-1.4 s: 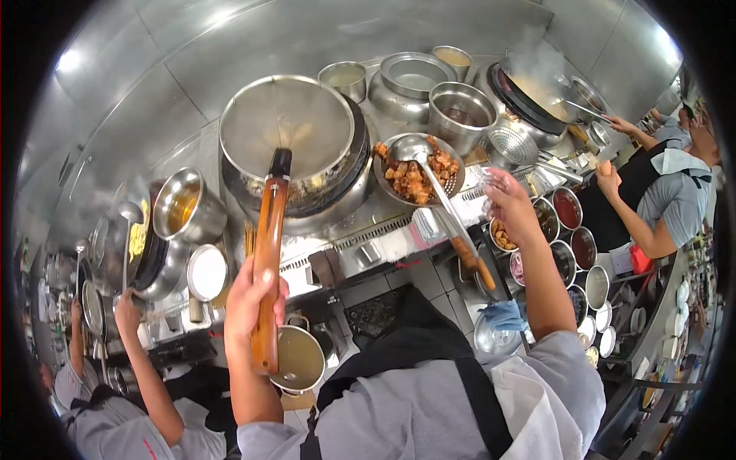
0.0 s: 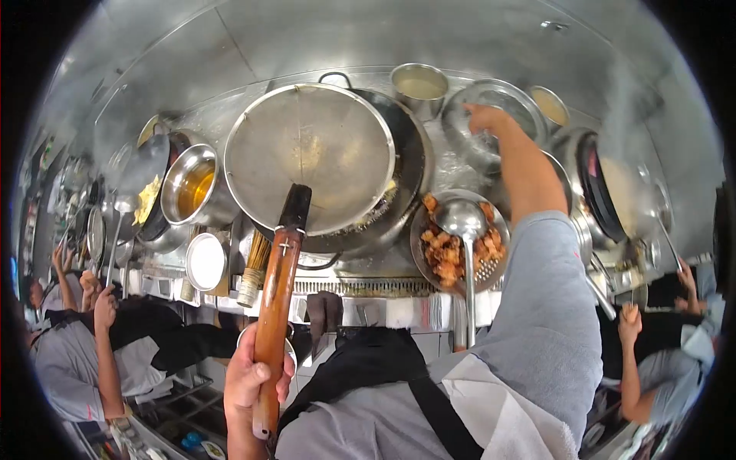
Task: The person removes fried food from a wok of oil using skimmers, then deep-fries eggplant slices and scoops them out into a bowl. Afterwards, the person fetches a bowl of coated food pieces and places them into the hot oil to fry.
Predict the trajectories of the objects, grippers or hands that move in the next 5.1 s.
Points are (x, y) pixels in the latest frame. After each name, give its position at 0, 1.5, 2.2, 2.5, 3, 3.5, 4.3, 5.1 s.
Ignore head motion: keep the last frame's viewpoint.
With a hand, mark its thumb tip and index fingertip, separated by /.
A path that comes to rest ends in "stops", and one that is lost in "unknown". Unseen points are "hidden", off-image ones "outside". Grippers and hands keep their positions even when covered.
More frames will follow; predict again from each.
fine mesh skimmer with wooden handle: (300, 190) (551, 207) stops
perforated steel skimmer: (459, 276) (459, 276) (459, 276) (459, 276) (460, 276) (449, 291) outside outside
long steel ladle with wooden grip: (469, 267) (469, 267) (469, 267) (469, 267) (484, 269) (581, 305) (264, 415) outside
batch of golden fried meat pieces: (460, 248) (460, 248) (460, 248) (460, 248) (456, 254) (463, 276) outside outside
blue cloth: hidden (473, 392) (471, 420) (457, 394) (470, 411) stops
left hand: (264, 371)/(274, 324) (534, 385)/(518, 354) (449, 445)/(445, 438) (420, 418)/(424, 399) (462, 339)/(465, 346) (444, 393)/(439, 375) outside outside
right hand: (471, 123)/(468, 115) (461, 400)/(467, 393) (477, 398)/(475, 390) (448, 419)/(444, 416) (471, 371)/(489, 354) (504, 427)/(516, 415) outside outside

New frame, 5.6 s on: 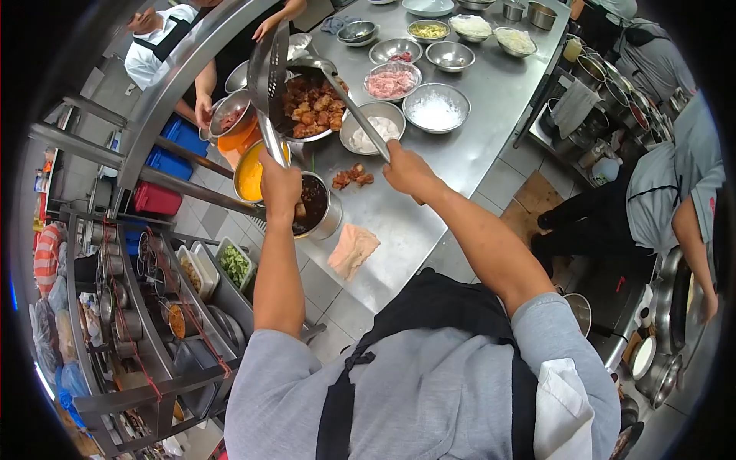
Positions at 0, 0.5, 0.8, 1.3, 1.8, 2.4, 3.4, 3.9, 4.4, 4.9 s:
fine mesh skimmer with wooden handle: outside outside outside outside outside hidden hidden outside outside (631, 453)
perforated steel skimmer: (267, 95) (340, 119) (513, 216) (561, 430) outside hidden hidden outside stops
long steel ladle with wooden grip: (354, 110) (474, 127) (541, 253) (540, 429) outside hidden hidden outside stops
left hand: (289, 167)/(269, 150) (351, 221)/(332, 190) (455, 277)/(466, 250) (527, 442)/(539, 428) outside (508, 396)/(512, 381) (526, 323)/(532, 312) (542, 426)/(546, 423) outside outside
right hand: (387, 166)/(391, 151) (487, 239)/(495, 213) (511, 347)/(526, 332) (467, 451)/(479, 454) outside outside (529, 389)/(539, 382) outside outside (460, 441)/(455, 440)

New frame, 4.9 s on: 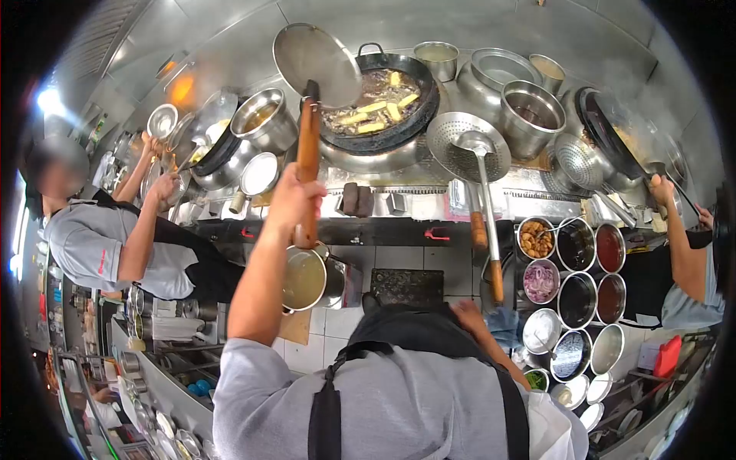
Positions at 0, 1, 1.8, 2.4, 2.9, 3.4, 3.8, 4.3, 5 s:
fine mesh skimmer with wooden handle: (313, 87) (365, 85) (295, 92) (365, 82) (320, 75) (323, 93) (366, 77) (316, 69) (344, 97)
left hand: (321, 184)/(313, 171) (328, 157)/(329, 148) (286, 169)/(283, 158) (346, 157)/(344, 147) (314, 156)/(310, 144) (315, 160)/(312, 151) (351, 145)/(348, 134) (309, 137)/(306, 127) (334, 149)/(332, 145)
right hand: (449, 307)/(456, 306) (455, 355)/(455, 358) (472, 338)/(472, 339) (463, 344)/(461, 346) (457, 338)/(455, 341) (458, 342)/(458, 344) (456, 353)/(459, 351) (455, 324)/(455, 328) (459, 347)/(457, 348)

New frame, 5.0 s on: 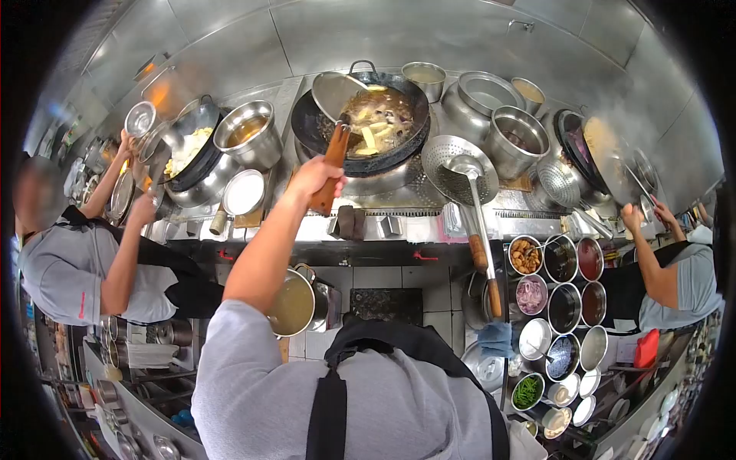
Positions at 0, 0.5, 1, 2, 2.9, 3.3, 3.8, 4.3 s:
fine mesh skimmer with wooden handle: (344, 116) (364, 90) (333, 98) (372, 55) (346, 105) (371, 85) (294, 100) (353, 112)
left hand: (343, 172)/(340, 167) (348, 180)/(346, 167) (338, 169)/(332, 163) (344, 134)/(346, 121) (339, 166)/(341, 158) (346, 178)/(346, 157) (288, 180)/(289, 163) (340, 171)/(341, 164)
right hand: (452, 361)/(449, 362) (459, 344)/(457, 349) (461, 354)/(459, 354) (453, 364)/(454, 360) (451, 360)/(451, 358) (461, 346)/(457, 349) (460, 353)/(459, 353) (458, 355)/(454, 356)

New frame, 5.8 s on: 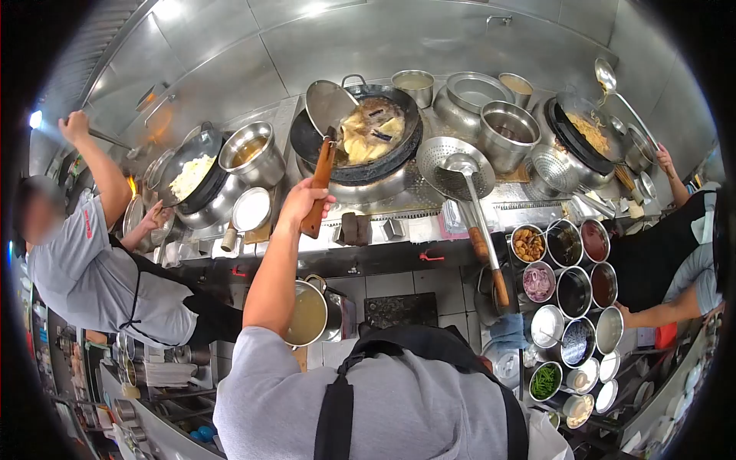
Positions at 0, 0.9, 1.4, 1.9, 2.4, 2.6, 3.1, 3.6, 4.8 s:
fine mesh skimmer with wooden handle: (331, 130) (311, 106) (310, 120) (360, 108) (339, 106) (359, 101) (462, 81) (334, 78) (345, 104)
left hand: (327, 191)/(328, 183) (313, 173)/(312, 162) (311, 186)/(311, 176) (348, 170)/(350, 162) (336, 175)/(336, 165) (346, 168)/(348, 159) (451, 126)/(449, 122) (322, 148)/(322, 135) (334, 202)/(330, 177)
right hand: (466, 357)/(467, 358) (468, 341)/(467, 346) (473, 342)/(469, 346) (461, 367)/(459, 365) (473, 339)/(472, 340) (478, 339)/(476, 340) (463, 373)/(465, 373) (475, 345)/(473, 348) (469, 346)/(465, 348)

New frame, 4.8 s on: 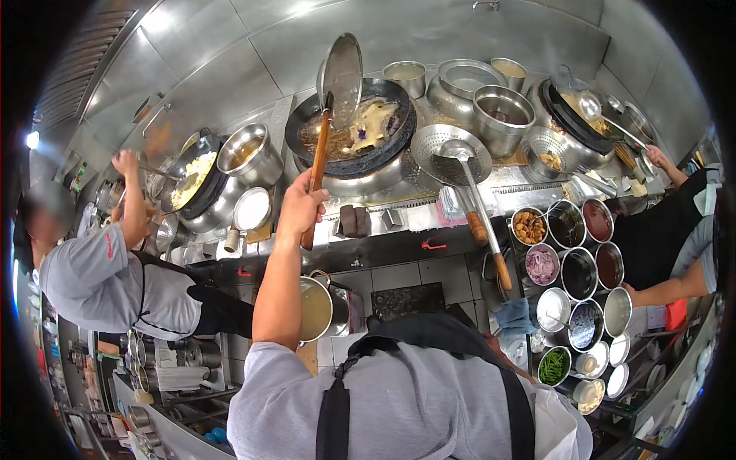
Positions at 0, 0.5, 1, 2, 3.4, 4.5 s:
fine mesh skimmer with wooden handle: (331, 98) (281, 112) (332, 111) (357, 106) (343, 108) (310, 112)
left hand: (327, 194)/(322, 170) (291, 179)/(287, 164) (323, 166)/(326, 157) (327, 212)/(325, 184) (330, 185)/(332, 168) (297, 206)/(294, 186)

